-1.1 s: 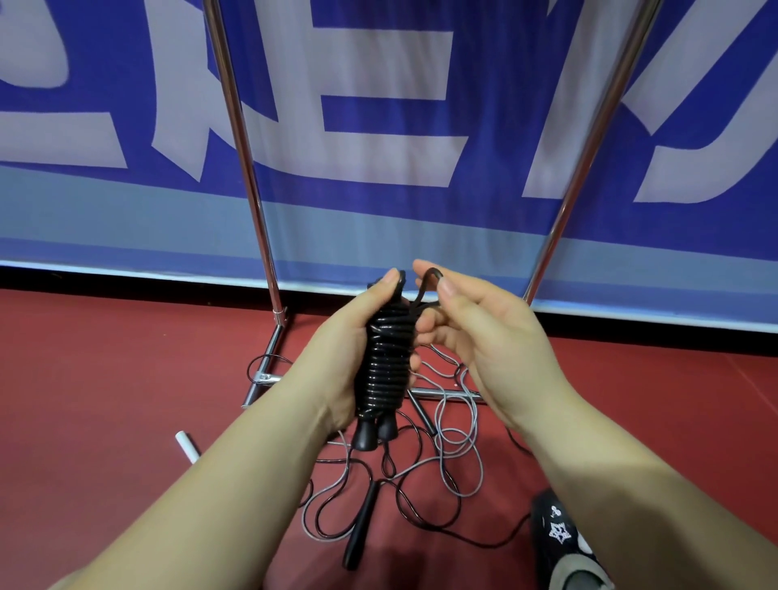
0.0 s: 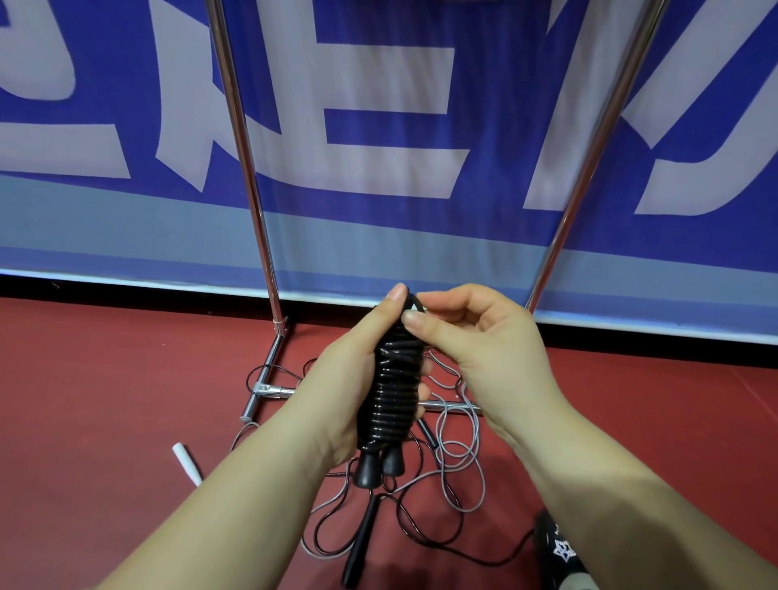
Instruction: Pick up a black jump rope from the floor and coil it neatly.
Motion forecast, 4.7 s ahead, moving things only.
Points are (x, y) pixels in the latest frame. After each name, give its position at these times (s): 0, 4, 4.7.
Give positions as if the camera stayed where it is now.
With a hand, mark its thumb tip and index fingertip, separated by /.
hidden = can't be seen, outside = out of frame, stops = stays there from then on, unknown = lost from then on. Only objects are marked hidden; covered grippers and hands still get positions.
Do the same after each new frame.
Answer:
coiled black jump rope: (391, 389) (397, 360) (432, 384)
left hand: (412, 288)/(440, 335) (393, 288)/(414, 317) (460, 320)/(463, 344)
right hand: (401, 319)/(419, 304) (433, 304)/(424, 292) (490, 271)/(477, 283)

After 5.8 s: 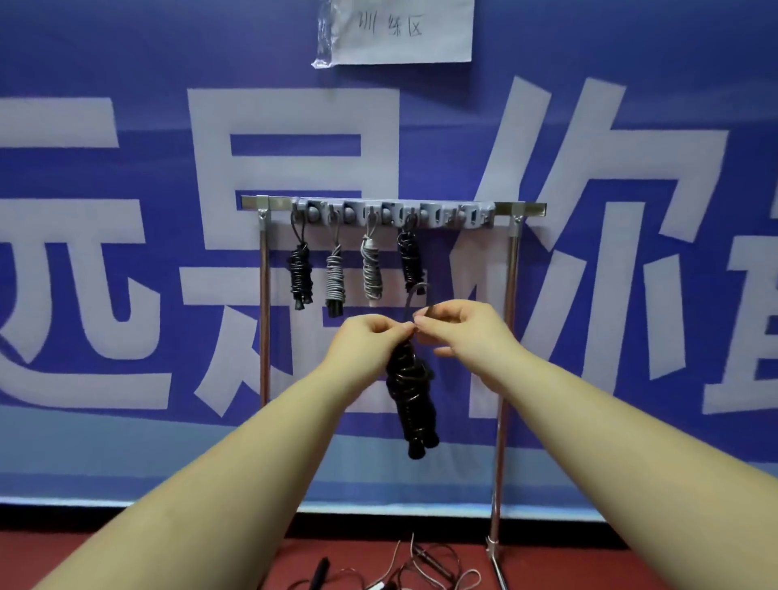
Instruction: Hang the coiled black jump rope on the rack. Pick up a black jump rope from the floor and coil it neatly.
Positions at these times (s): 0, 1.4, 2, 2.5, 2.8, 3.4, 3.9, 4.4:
coiled black jump rope: (411, 392) (462, 274) (452, 272) stops
left hand: (414, 325)/(413, 339) (446, 234)/(447, 240) (426, 269)/(422, 241) (370, 371)/(364, 325) (361, 446)/(355, 399) (353, 560)/(348, 523) outside outside
right hand: (414, 317)/(412, 317) (452, 230)/(454, 234) (437, 278)/(438, 241) (396, 386)/(393, 331) (378, 452)/(378, 400) (384, 557)/(383, 514) outside/(376, 580) outside/(357, 585)

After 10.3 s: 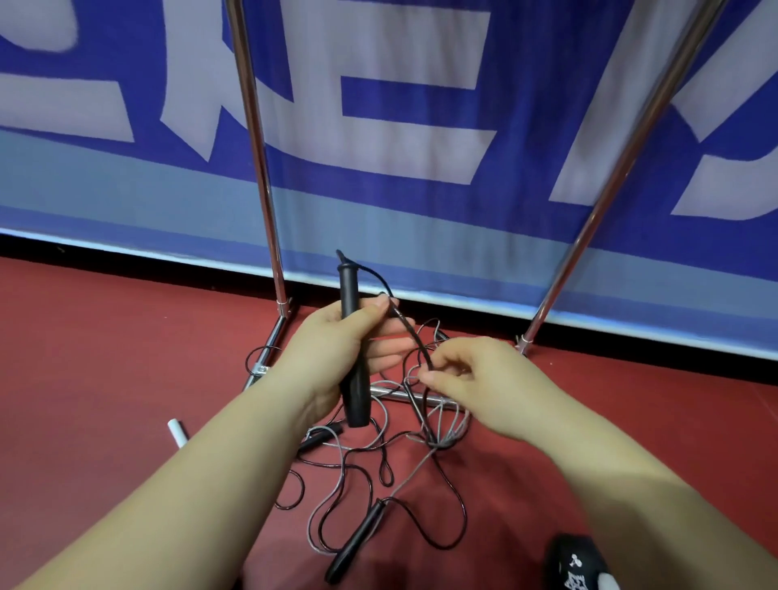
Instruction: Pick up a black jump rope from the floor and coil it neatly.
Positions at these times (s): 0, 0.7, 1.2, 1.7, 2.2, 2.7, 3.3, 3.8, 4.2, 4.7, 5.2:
black jump rope with thick handles: (355, 347) (389, 359) (351, 339) (385, 360) (358, 345) (353, 342) (367, 354) (358, 344) (378, 362) (358, 336) (374, 361)
left hand: (389, 300)/(399, 304) (430, 339)/(434, 339) (385, 294)/(395, 300) (437, 335)/(437, 336) (396, 300)/(398, 300) (388, 296)/(397, 296) (407, 323)/(411, 327) (396, 304)/(408, 306) (423, 345)/(430, 340) (389, 284)/(401, 286) (419, 332)/(431, 330)
right hand: (411, 374)/(427, 385) (487, 269)/(469, 273) (412, 377)/(418, 370) (469, 280)/(468, 288) (414, 374)/(407, 363) (425, 314)/(422, 326) (442, 302)/(431, 307) (420, 329)/(423, 344) (467, 279)/(450, 281) (412, 368)/(422, 377) (471, 277)/(459, 283)

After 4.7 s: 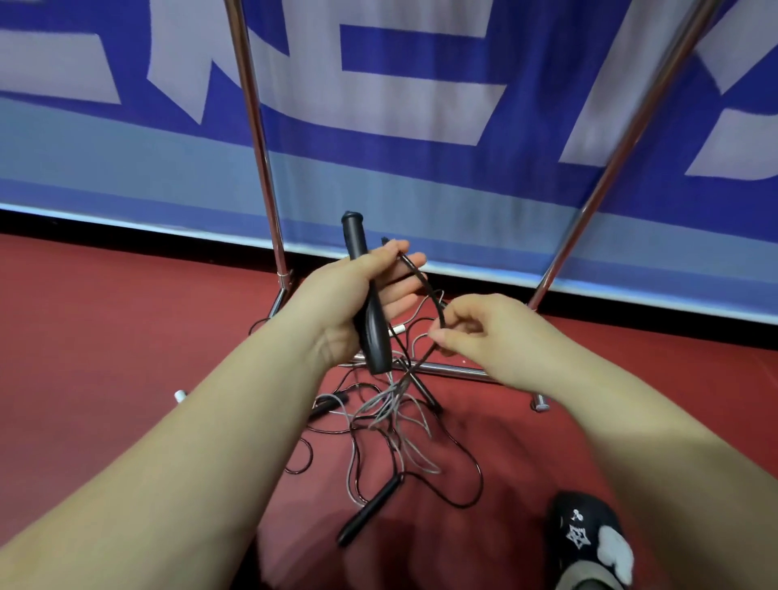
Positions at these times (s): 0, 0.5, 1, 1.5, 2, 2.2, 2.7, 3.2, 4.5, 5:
black jump rope with thick handles: (368, 298) (386, 323) (368, 305) (361, 301) (392, 325) (395, 320) (378, 321) (393, 364) (389, 353) (356, 336)
left hand: (400, 243)/(413, 246) (431, 293)/(443, 291) (403, 255)/(414, 256) (401, 257)/(412, 257) (437, 301)/(445, 301) (435, 294)/(441, 292) (424, 266)/(429, 265) (447, 336)/(456, 334) (438, 337)/(441, 333) (393, 291)/(404, 284)
right hand: (424, 331)/(435, 339) (487, 235)/(474, 240) (428, 315)/(428, 307) (433, 283)/(435, 298) (517, 238)/(510, 245) (522, 232)/(504, 236) (432, 371)/(432, 372) (492, 294)/(481, 297) (483, 262)/(474, 271) (427, 329)/(422, 325)

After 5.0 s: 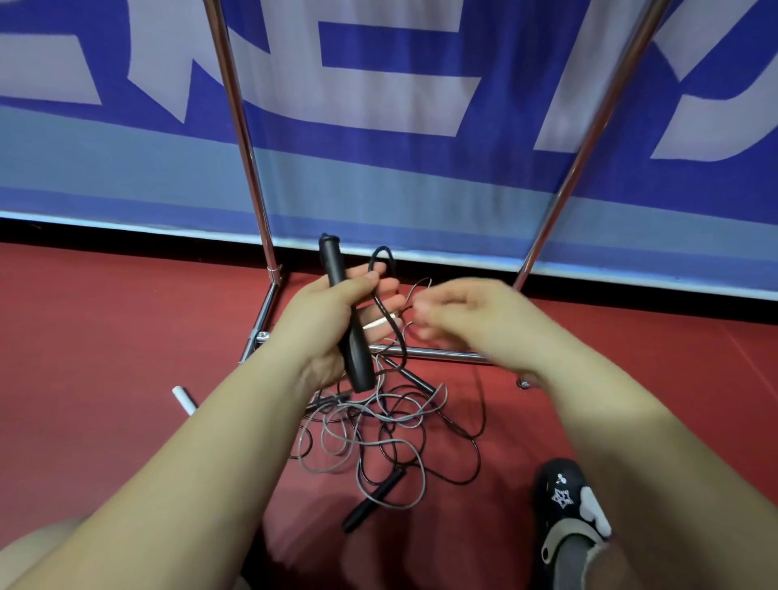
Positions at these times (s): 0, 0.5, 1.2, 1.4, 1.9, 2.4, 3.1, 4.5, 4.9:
black jump rope with thick handles: (348, 316) (344, 315) (363, 324) (351, 313) (370, 337) (362, 322) (363, 324) (386, 333) (369, 310)
left hand: (380, 274)/(389, 267) (374, 271)/(387, 264) (400, 288)/(409, 284) (378, 268)/(392, 265) (416, 314)/(418, 308) (399, 279)/(404, 276) (405, 288)/(413, 283) (430, 300)/(437, 298) (398, 259)/(409, 256)
right hand: (412, 307)/(408, 305) (425, 274)/(416, 284) (446, 256)/(431, 261) (400, 344)/(399, 339) (469, 239)/(459, 245) (415, 274)/(409, 300) (445, 257)/(435, 271) (492, 228)/(484, 227) (423, 331)/(415, 322)

